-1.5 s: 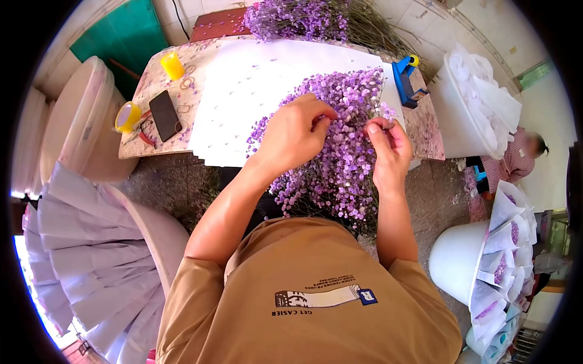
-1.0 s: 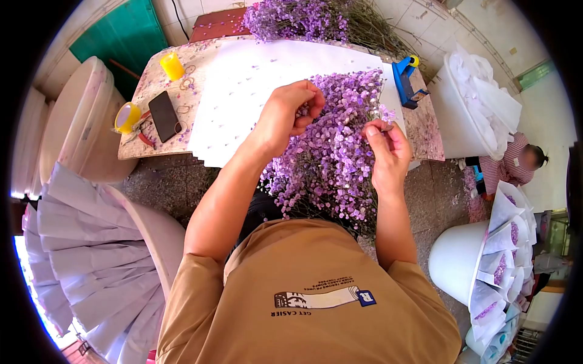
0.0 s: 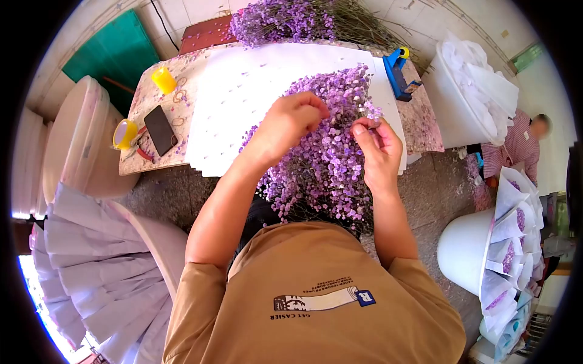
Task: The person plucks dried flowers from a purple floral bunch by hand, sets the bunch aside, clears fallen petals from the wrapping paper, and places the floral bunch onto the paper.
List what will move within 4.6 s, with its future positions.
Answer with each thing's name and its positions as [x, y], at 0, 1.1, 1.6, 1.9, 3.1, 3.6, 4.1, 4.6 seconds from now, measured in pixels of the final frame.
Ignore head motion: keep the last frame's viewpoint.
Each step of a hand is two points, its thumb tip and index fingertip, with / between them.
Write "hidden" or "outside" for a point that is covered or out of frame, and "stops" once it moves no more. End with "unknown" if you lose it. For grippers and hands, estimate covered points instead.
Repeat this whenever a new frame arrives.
left hand: [321, 115]/[325, 117] [346, 120]/[347, 115] [340, 126]/[335, 119] [326, 113]/[322, 112] [337, 130]/[337, 126] [344, 124]/[344, 130] [330, 132]/[329, 136] [309, 130]/[316, 129]
right hand: [357, 128]/[357, 123] [345, 131]/[347, 126] [337, 136]/[342, 131] [346, 133]/[348, 125] [355, 127]/[359, 115] [361, 122]/[364, 111] [356, 123]/[367, 105] [361, 122]/[362, 107]

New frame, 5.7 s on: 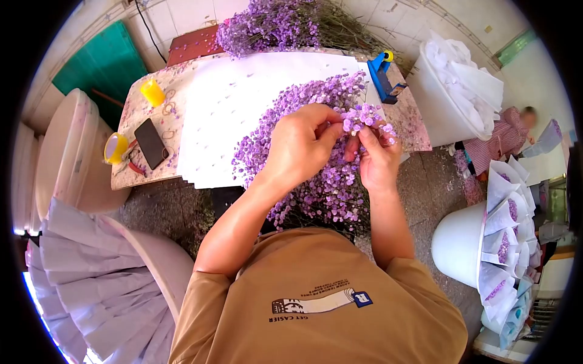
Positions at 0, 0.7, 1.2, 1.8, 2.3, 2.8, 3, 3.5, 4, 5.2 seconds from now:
left hand: [340, 129]/[336, 117] [282, 119]/[291, 124] [307, 145]/[303, 133] [315, 144]/[311, 128] [305, 130]/[303, 127] [321, 146]/[318, 141] [316, 145]/[312, 142] [301, 132]/[300, 129] [314, 140]/[308, 135] [299, 104]/[295, 101]
right hand: [364, 127]/[358, 123] [323, 164]/[331, 139] [304, 196]/[299, 167] [332, 143]/[334, 131] [327, 148]/[330, 136] [328, 148]/[329, 141] [326, 150]/[327, 142] [323, 153]/[328, 145] [322, 155]/[326, 151] [311, 163]/[315, 160]

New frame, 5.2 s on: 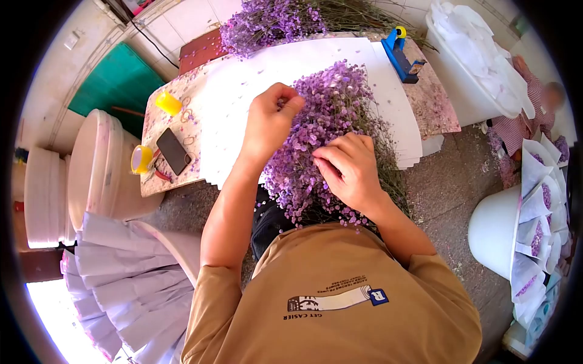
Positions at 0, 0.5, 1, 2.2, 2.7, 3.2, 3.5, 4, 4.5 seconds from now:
left hand: [299, 100]/[296, 96] [292, 107]/[293, 113] [304, 113]/[303, 105] [315, 126]/[313, 121] [254, 128]/[260, 137] [319, 197]/[328, 184] [318, 176]/[322, 168] [312, 120]/[312, 116] [317, 132]/[314, 133]
right hand: [319, 160]/[321, 157] [319, 160]/[321, 157] [320, 161]/[321, 158] [314, 174]/[312, 169] [318, 173]/[318, 168] [343, 138]/[349, 131] [356, 122]/[358, 115] [341, 136]/[347, 128] [342, 138]/[346, 133]

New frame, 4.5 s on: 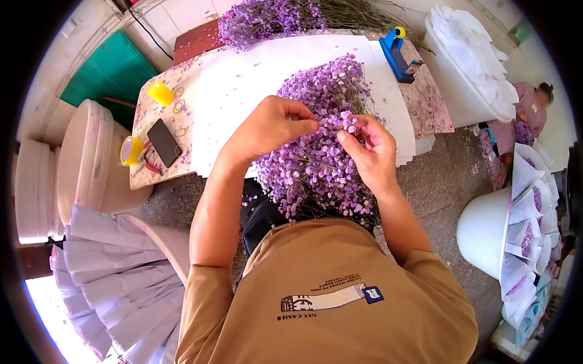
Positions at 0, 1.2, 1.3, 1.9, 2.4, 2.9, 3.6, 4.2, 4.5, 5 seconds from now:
left hand: [316, 125]/[313, 126] [306, 139]/[305, 138] [306, 139]/[305, 139] [316, 88]/[323, 95] [338, 86]/[330, 81] [332, 81]/[336, 83] [340, 87]/[333, 79] [316, 76]/[313, 78] [315, 77]/[313, 79] [317, 67]/[323, 67]
right hand: [341, 132]/[345, 127] [337, 139]/[342, 126] [340, 136]/[346, 120] [362, 95]/[352, 96] [367, 92]/[352, 98] [363, 92]/[349, 100] [352, 100]/[342, 105] [340, 107]/[338, 107] [338, 108]/[339, 107] [332, 114]/[334, 109]

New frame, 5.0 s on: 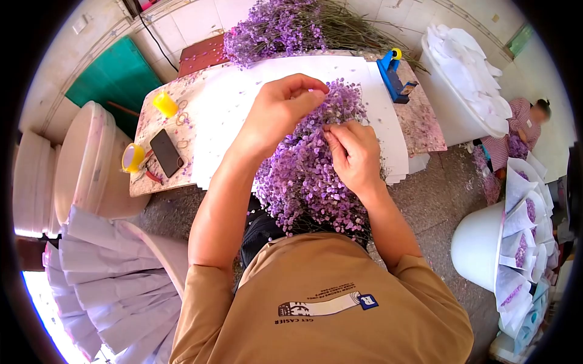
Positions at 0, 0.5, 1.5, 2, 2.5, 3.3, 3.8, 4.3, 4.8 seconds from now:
bunch of purple dried baby's breath flowers: [317, 159] [319, 159] [320, 159] [320, 160] [320, 159] [314, 164] [318, 162] [333, 130] [300, 154]
left hand: [317, 92]/[322, 91] [302, 110]/[298, 108] [305, 102]/[305, 104] [312, 125]/[311, 116] [313, 122]/[312, 116] [256, 102]/[257, 111] [262, 229]/[252, 211] [279, 168]/[278, 147] [301, 225]/[306, 211]
right hand: [329, 134]/[331, 130] [327, 137]/[329, 133] [325, 138]/[328, 133] [323, 140]/[326, 133] [323, 140]/[325, 135] [337, 132]/[340, 123] [360, 139]/[359, 125] [361, 163]/[386, 103] [351, 144]/[368, 107]

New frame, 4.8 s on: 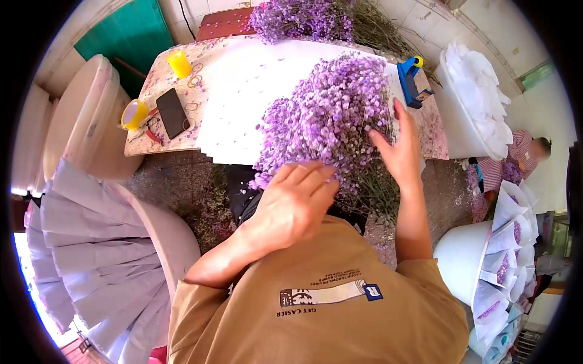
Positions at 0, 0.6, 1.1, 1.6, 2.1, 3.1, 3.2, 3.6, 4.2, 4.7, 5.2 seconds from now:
bunch of purple dried baby's breath flowers: [331, 129] [331, 132] [333, 134] [337, 134] [341, 132] [341, 133] [340, 132] [337, 131] [343, 128] [336, 133] [348, 130]
left hand: [325, 200]/[333, 186] [299, 178]/[300, 163] [297, 173]/[301, 157] [300, 171]/[306, 159] [300, 166]/[299, 160] [301, 124]/[308, 125] [321, 131]/[320, 127] [327, 131]/[323, 126] [297, 100]/[296, 99] [380, 260]/[401, 256] [318, 131]/[316, 123]
right hand: [376, 131]/[399, 100] [345, 135]/[367, 99] [358, 126]/[369, 102] [322, 170]/[324, 163] [318, 173]/[321, 165] [339, 129]/[344, 128] [340, 128]/[344, 127] [342, 128]/[346, 126] [334, 128]/[338, 126] stops

